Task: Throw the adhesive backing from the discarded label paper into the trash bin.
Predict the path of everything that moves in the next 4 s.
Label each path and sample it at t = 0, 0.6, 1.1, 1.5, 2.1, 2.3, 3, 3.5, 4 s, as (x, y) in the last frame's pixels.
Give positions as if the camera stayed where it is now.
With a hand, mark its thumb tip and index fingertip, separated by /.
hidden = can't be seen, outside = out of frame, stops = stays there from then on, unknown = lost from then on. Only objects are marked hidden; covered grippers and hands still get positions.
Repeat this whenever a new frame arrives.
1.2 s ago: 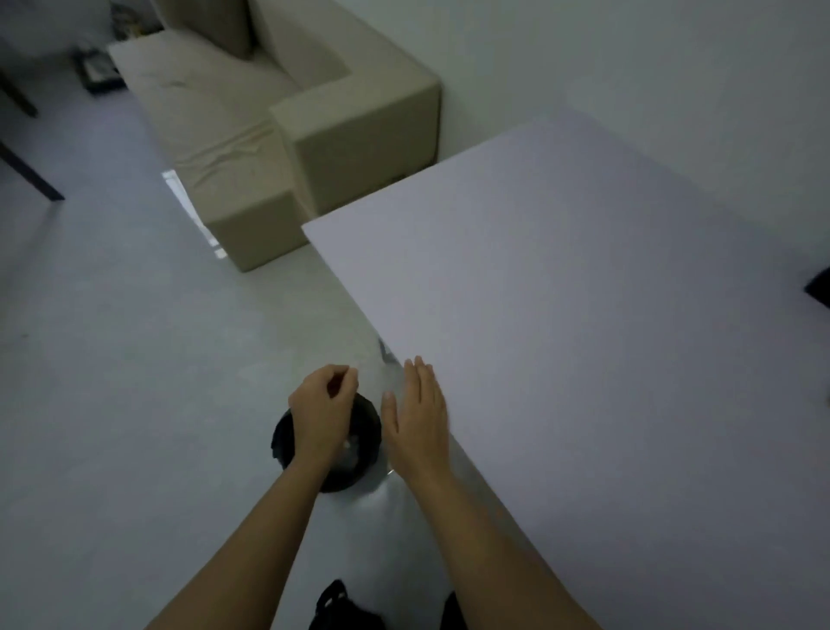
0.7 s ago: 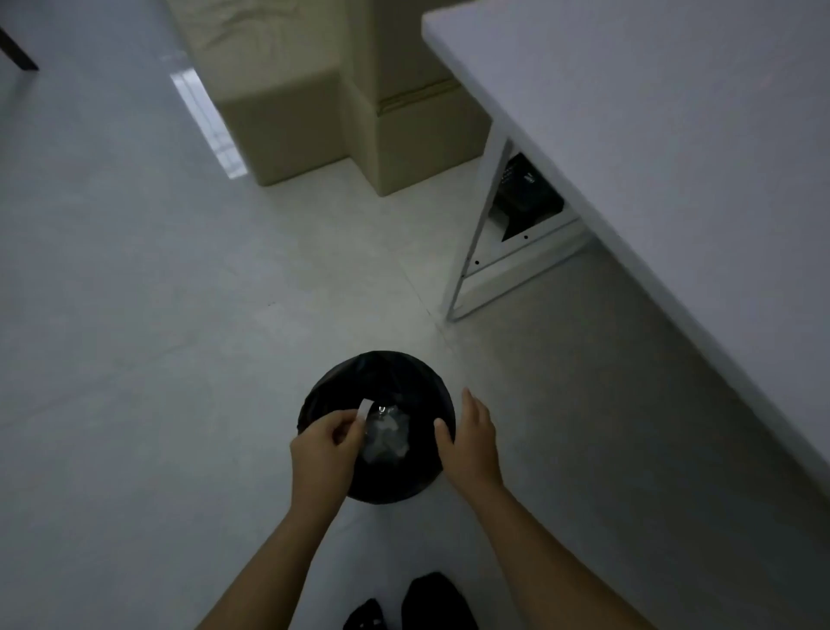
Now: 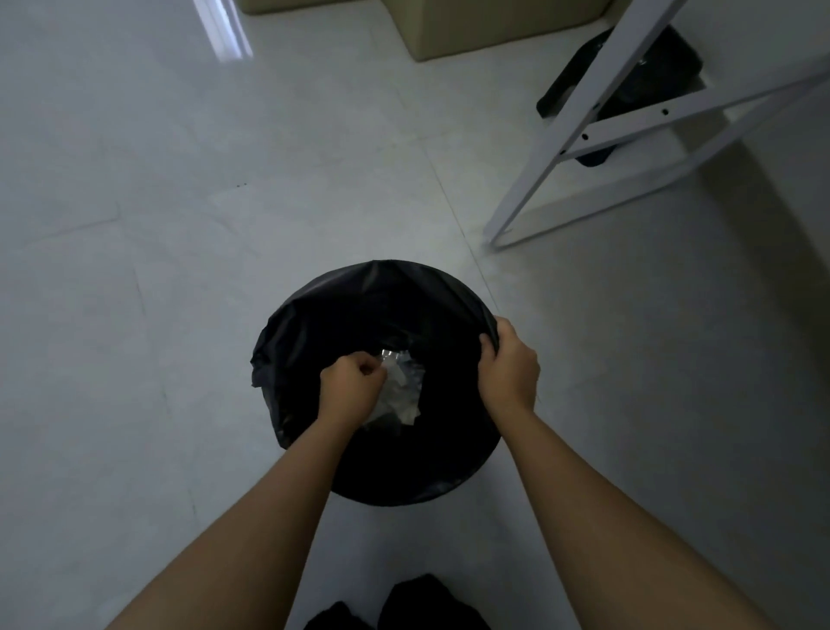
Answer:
left hand: (382, 365)/(382, 372) (362, 388)/(362, 388) unknown
right hand: (489, 331)/(488, 322) (469, 325)/(511, 299) unknown

